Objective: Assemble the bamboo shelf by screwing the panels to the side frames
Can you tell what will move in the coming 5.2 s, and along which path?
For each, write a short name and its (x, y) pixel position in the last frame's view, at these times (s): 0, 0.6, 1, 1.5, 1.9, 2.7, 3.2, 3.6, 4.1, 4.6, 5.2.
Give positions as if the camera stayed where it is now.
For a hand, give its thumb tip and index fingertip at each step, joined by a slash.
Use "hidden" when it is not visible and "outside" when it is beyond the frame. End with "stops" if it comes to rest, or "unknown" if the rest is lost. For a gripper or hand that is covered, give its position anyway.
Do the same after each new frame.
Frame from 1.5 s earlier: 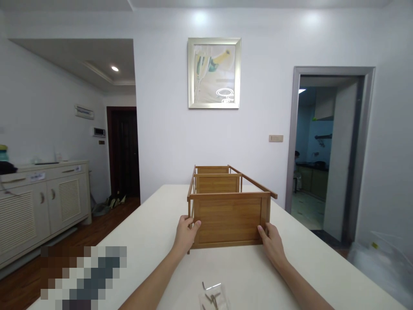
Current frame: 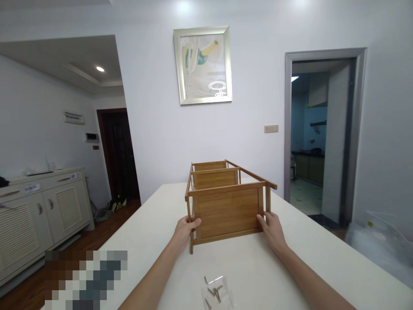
bamboo shelf panel: (228, 212) (224, 213) (212, 214) (215, 214) (212, 216) (213, 217) (215, 217) (216, 219) (217, 219) (219, 217) (222, 216)
left hand: (201, 218)/(196, 220) (197, 225)/(192, 223) (184, 224)/(185, 219) (183, 226)/(186, 217) (184, 226)/(186, 218) (184, 229)/(185, 217) (186, 230)/(188, 218) (188, 230)/(189, 219) (188, 231)/(190, 220) (188, 230)/(191, 219) (190, 229)/(190, 223)
right hand: (259, 212)/(259, 213) (256, 216)/(256, 217) (246, 218)/(249, 212) (248, 222)/(250, 219) (249, 226)/(252, 224) (251, 231)/(253, 223) (254, 230)/(255, 221) (257, 230)/(257, 222) (256, 233)/(258, 227) (256, 234)/(257, 228) (257, 228)/(260, 223)

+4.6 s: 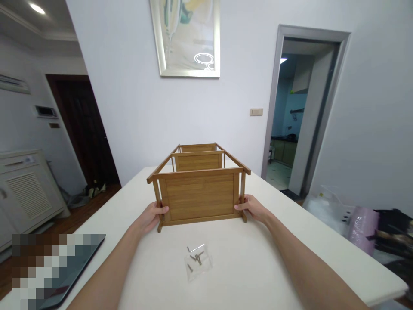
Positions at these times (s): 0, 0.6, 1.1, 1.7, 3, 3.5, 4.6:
small metal screw: hidden hidden hidden hidden (199, 229) (187, 207) (157, 200)
left hand: (170, 209)/(174, 199) (172, 208)/(172, 203) (174, 210)/(172, 205) (173, 211)/(173, 205) (171, 206)/(172, 198) (159, 198)/(153, 194) (154, 198)/(158, 200)
right hand: (235, 208)/(236, 203) (236, 203)/(239, 198) (236, 203)/(238, 199) (242, 200)/(248, 199) (197, 224)/(197, 221) (181, 205)/(186, 203) (183, 170)/(182, 167)

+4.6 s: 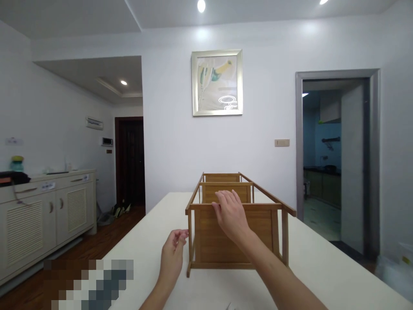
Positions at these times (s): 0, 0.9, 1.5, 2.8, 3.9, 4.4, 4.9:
small metal screw: (187, 233) (185, 208) (185, 211) (191, 204) hidden hidden (195, 205)
left hand: (184, 231)/(186, 233) (189, 206)/(186, 203) (188, 205)/(185, 208) (189, 205)/(198, 205) (188, 207)/(200, 206) (192, 206)/(200, 208) (193, 206)/(199, 209)
right hand: (215, 204)/(213, 201) (216, 205)/(219, 211) (216, 205)/(218, 208) (218, 203)/(220, 209) (217, 205)/(220, 208) (220, 204)/(222, 210) (222, 204)/(224, 210)

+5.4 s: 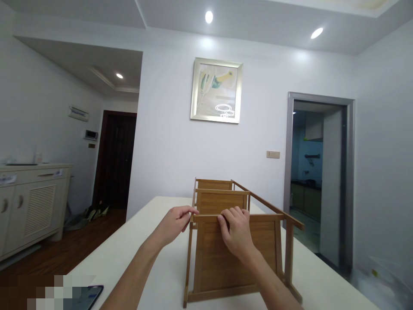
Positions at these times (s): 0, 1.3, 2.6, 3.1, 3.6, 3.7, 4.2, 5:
bamboo shelf panel: (237, 256) (243, 254) (245, 252) (245, 251) (245, 253) stops
small metal screw: (192, 214) (192, 219) (193, 222) (192, 220) (192, 222) (192, 221) (191, 221) (190, 219)
left hand: (191, 214)/(198, 213) (196, 214)/(196, 214) (197, 218)/(191, 221) (192, 215)/(189, 215) (194, 217)/(189, 225) (193, 217)/(190, 224) (190, 218)/(190, 224) (189, 214)/(189, 220)

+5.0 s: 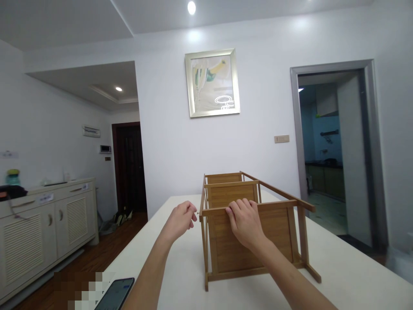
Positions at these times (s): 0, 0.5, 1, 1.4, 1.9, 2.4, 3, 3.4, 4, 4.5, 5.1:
bamboo shelf panel: (252, 240) (253, 239) (251, 241) (250, 240) (251, 239) (251, 238) (252, 238) (252, 239) (250, 239) (247, 240) (243, 241)
left hand: (196, 209)/(196, 214) (199, 211)/(198, 213) (197, 210)/(196, 219) (195, 213)/(197, 214) (198, 209)/(196, 219) (199, 212)/(197, 217) (198, 210)/(197, 216) (199, 209)/(196, 218) (198, 211)/(197, 213) (222, 271)/(216, 256) (218, 270)/(210, 263)
right hand: (229, 207)/(231, 213) (229, 207)/(231, 213) (227, 208)/(230, 213) (226, 208)/(230, 213) (228, 208)/(230, 213) (229, 208)/(231, 213) (229, 208)/(231, 213) (229, 208)/(231, 213) (232, 215)/(230, 205) (280, 266)/(278, 271) (293, 244)/(294, 243)

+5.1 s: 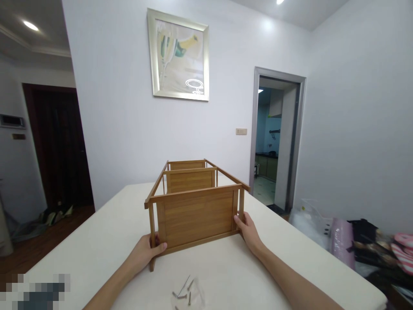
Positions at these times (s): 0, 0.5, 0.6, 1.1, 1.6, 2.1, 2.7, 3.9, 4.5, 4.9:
left hand: (171, 245)/(164, 242) (170, 243)/(163, 243) (169, 243)/(163, 243) (169, 244)/(164, 243) (169, 247)/(165, 242) (165, 247)/(166, 240) (162, 244)/(160, 241) (163, 246)/(162, 241) (162, 247)/(161, 243) (150, 259)/(145, 253)
right hand: (236, 214)/(237, 213) (237, 213)/(236, 219) (236, 218)/(237, 221) (236, 222)/(232, 219) (236, 231)/(232, 219) (236, 235)/(235, 228) (234, 229)/(229, 220) (232, 228)/(230, 221) stops

